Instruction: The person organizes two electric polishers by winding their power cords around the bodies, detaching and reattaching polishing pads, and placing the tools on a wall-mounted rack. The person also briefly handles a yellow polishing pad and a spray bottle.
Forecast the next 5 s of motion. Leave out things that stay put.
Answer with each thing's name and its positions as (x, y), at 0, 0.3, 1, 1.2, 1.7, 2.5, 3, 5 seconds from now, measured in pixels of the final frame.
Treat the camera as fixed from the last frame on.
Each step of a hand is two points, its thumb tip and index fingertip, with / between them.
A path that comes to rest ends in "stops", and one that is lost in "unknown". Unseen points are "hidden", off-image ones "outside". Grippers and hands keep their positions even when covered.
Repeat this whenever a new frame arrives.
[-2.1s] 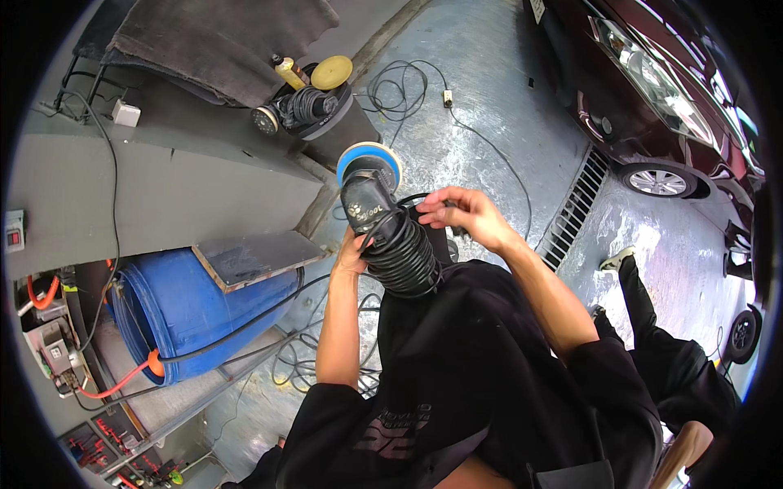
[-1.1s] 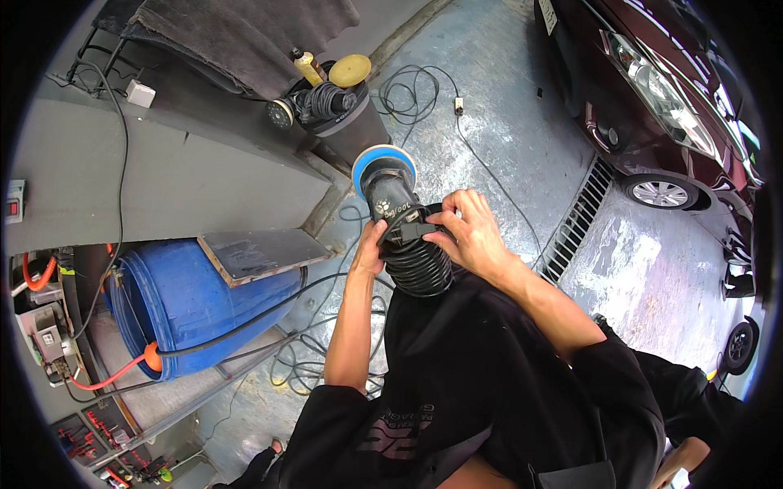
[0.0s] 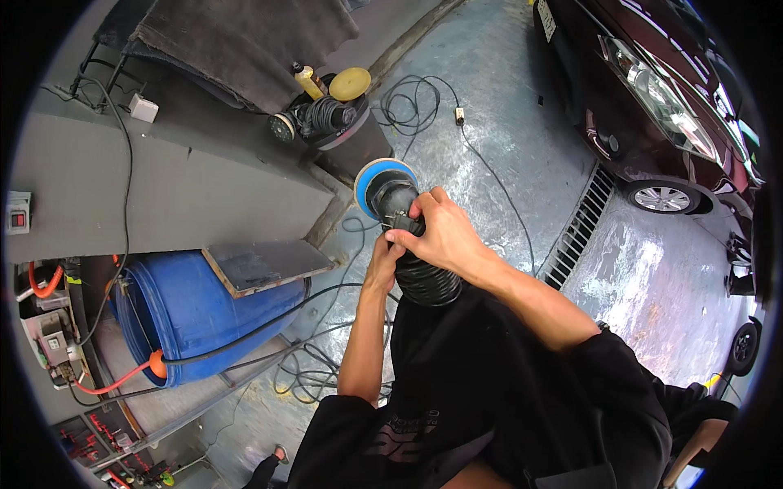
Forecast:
black polisher with blue backing plate and wound cord: (407, 235) (420, 242) (418, 216) (423, 198) (392, 189) (391, 184) (405, 181) (293, 214)
left hand: (399, 244)/(407, 227) (418, 270)/(418, 225) (414, 239)/(424, 208) (424, 233)/(419, 196) (407, 197)/(382, 140) (366, 204)/(358, 164) (389, 194)/(370, 156) (241, 247)/(247, 224)
right hand: (407, 231)/(421, 213) (393, 197)/(416, 184) (451, 268)/(437, 200) (451, 245)/(430, 179) (419, 224)/(409, 190) (406, 222)/(430, 165) (423, 197)/(448, 147) outside

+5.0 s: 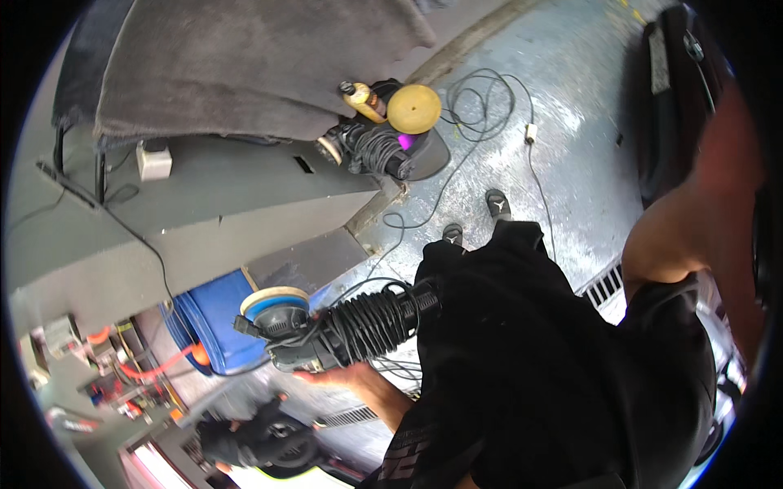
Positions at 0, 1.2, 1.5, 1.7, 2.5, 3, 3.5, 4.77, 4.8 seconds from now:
black polisher with blue backing plate and wound cord: (336, 334) (417, 393) (453, 405) (470, 405) (439, 423) (397, 455) (358, 472) (224, 443) (223, 443)
black polisher with perforated grey disc and wound cord: (365, 147) (371, 144) (379, 141) (383, 140) (376, 244) (308, 397) (221, 431) (181, 416) (181, 415)
left hand: (295, 377)/(294, 335) (405, 433)/(400, 412) (455, 445)/(439, 424) (475, 449)/(456, 433) (448, 461)/(438, 444) (406, 479)/(396, 468) outside/(363, 482) (230, 456)/(225, 446) (229, 455)/(224, 445)

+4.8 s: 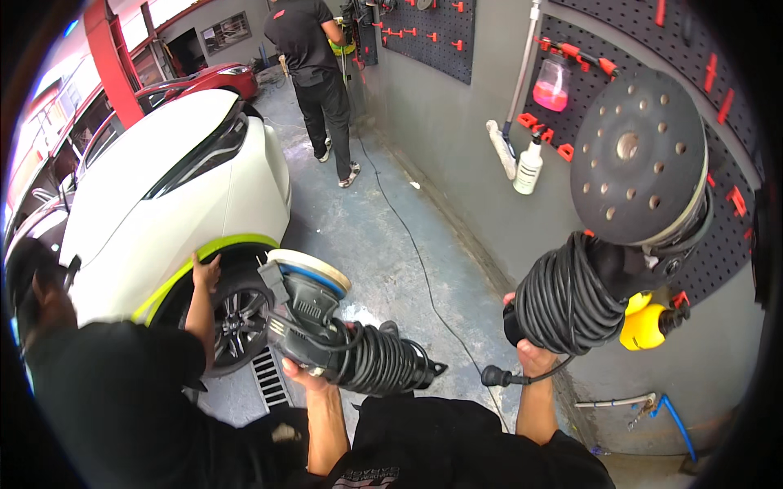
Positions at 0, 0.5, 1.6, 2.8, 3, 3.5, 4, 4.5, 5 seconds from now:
black polisher with blue backing plate and wound cord: (344, 345) (342, 122) (346, 60) (343, 61) (345, 61) (352, 61) stops
black polisher with perforated grey disc and wound cord: (599, 263) (505, 123) (415, 62) (395, 46) (380, 45) (365, 43) (360, 41) (355, 35) (349, 33)
left hand: (275, 365)/(312, 311) (312, 118)/(330, 115) (336, 55)/(343, 57) (336, 56)/(340, 58) (340, 58)/(345, 60) (345, 63)/(352, 62) stops
right hand: (514, 349)/(524, 298) (436, 159)/(461, 142) (395, 71)/(413, 68) (384, 63)/(400, 61) (372, 63)/(387, 61) (361, 60)/(374, 59) (357, 57)/(370, 55) (355, 51)/(368, 47) (347, 49)/(361, 45)

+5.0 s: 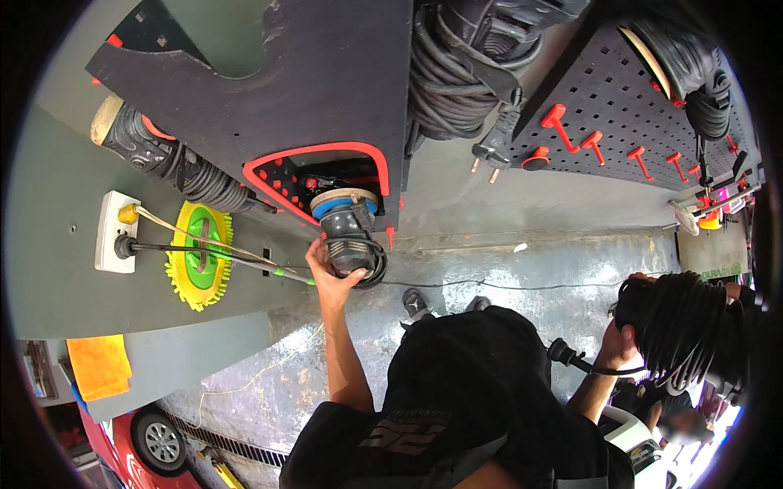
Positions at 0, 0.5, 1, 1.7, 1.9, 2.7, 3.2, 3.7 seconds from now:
black polisher with blue backing plate and wound cord: (350, 238) (344, 235) (341, 254) stops
black polisher with perforated grey disc and wound cord: (691, 330) (697, 309) (599, 181) (353, 67) (332, 51) (297, 1) (314, 75) (319, 81)
left hand: (368, 268)/(323, 238) (362, 258)/(320, 249) (584, 374)/(549, 332) (324, 253)/(239, 112) (312, 238)/(239, 98) (319, 262)/(219, 77) (322, 235)/(256, 119) (325, 240)/(254, 135)
right hand: (621, 332)/(651, 287) (616, 317)/(644, 279) (498, 313)/(571, 272) (294, 216)/(407, 194) (292, 211)/(399, 177) (314, 214)/(442, 168) (297, 231)/(400, 178) (306, 230)/(399, 182)

